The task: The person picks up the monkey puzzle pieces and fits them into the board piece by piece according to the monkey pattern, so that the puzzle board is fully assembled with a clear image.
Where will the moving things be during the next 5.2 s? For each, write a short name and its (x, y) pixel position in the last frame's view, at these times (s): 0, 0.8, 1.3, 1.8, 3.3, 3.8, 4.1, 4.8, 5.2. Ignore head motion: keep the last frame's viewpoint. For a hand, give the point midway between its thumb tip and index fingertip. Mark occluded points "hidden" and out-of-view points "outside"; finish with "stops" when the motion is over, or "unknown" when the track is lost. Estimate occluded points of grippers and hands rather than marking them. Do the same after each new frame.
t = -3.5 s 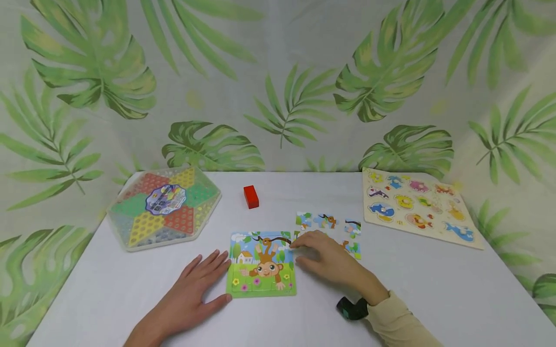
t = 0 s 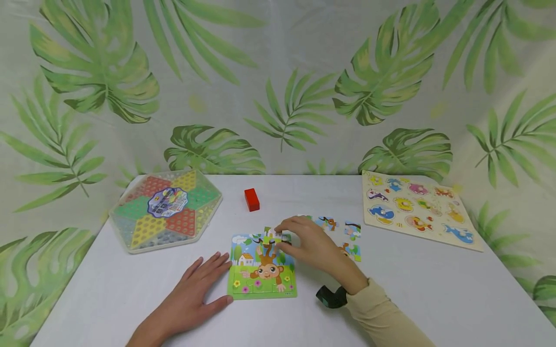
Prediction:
puzzle piece with white house and grass: (273, 237) (258, 245) (248, 256) (244, 263) stops
right hand: (280, 240) (266, 247) (257, 257) (252, 262) (252, 266) (256, 269) (259, 270) (271, 259) (283, 260)

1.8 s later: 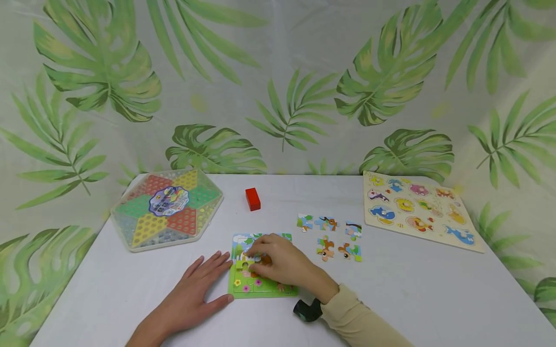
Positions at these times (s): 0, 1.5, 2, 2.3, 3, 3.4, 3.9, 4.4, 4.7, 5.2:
right hand: (253, 261) (253, 266) (256, 269) (259, 269) (272, 258) (284, 259) (307, 248) (321, 244) (328, 244) (330, 246)

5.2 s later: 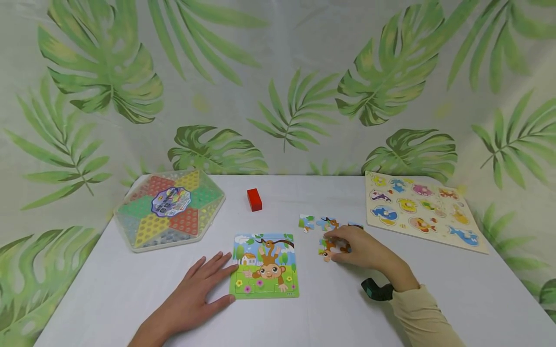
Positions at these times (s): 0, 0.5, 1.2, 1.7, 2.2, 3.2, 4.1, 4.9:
puzzle piece with monkey body and eye: (328, 249) (328, 250) (326, 248) (320, 247) (311, 247) (285, 254) (268, 265) (266, 265)
right hand: (331, 247) (331, 248) (330, 247) (325, 245) (314, 243) (288, 250) (273, 262) (270, 265)

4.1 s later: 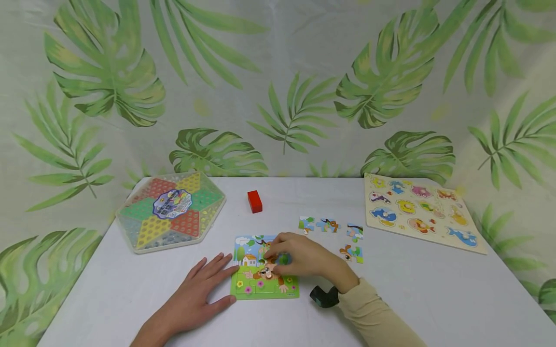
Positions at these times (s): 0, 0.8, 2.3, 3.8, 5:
right hand: (273, 263) (270, 266) (271, 269) (298, 245) (340, 247)

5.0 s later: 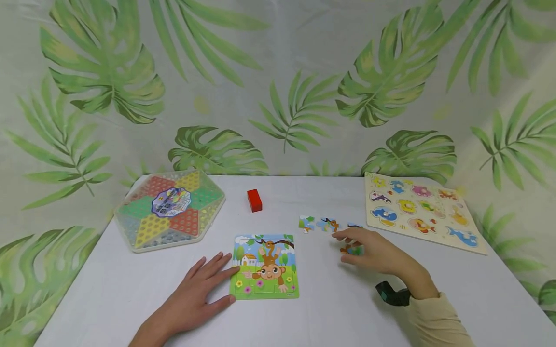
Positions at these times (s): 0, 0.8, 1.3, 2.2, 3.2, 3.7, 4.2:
puzzle piece with monkey eye and tree: (352, 251) (352, 251) (351, 253) (349, 251) (331, 247) (321, 244) (308, 249)
right hand: (340, 247) (354, 248) (354, 252) (353, 250) (337, 247) (326, 245) (314, 248)

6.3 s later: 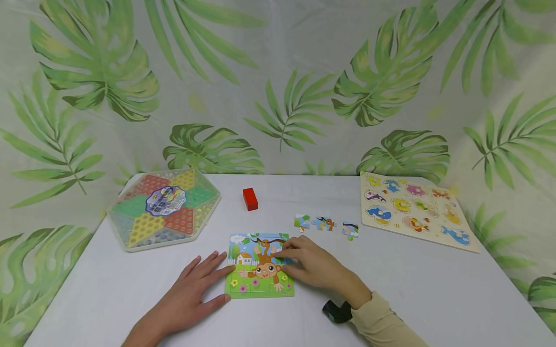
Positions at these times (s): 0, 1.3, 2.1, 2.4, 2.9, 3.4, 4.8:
right hand: (283, 262) (289, 257) (294, 231) (294, 220) (293, 209) (301, 215) (307, 219)

